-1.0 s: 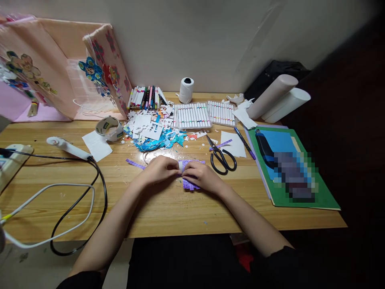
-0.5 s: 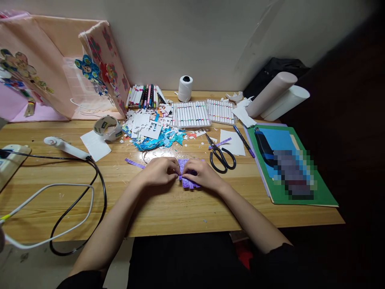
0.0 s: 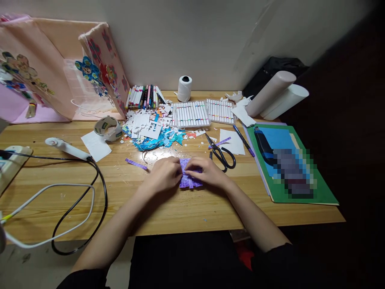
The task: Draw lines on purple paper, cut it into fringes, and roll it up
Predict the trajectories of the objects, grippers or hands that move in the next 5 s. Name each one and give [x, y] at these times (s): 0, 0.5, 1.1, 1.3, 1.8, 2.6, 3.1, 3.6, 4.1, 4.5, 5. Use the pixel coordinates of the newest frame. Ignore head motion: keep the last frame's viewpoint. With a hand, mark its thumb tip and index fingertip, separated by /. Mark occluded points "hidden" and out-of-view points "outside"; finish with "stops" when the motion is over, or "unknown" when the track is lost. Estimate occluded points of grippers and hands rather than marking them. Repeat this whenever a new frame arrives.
right hand: [186, 172]/[186, 173] [189, 171]/[185, 167] [189, 179]/[186, 175] [187, 173]/[185, 171] [189, 171]/[185, 167] [190, 174]/[187, 174] [190, 173]/[189, 174] [188, 172]/[189, 172] [190, 173]/[190, 174] [193, 176]/[191, 177] [195, 172]/[194, 174]

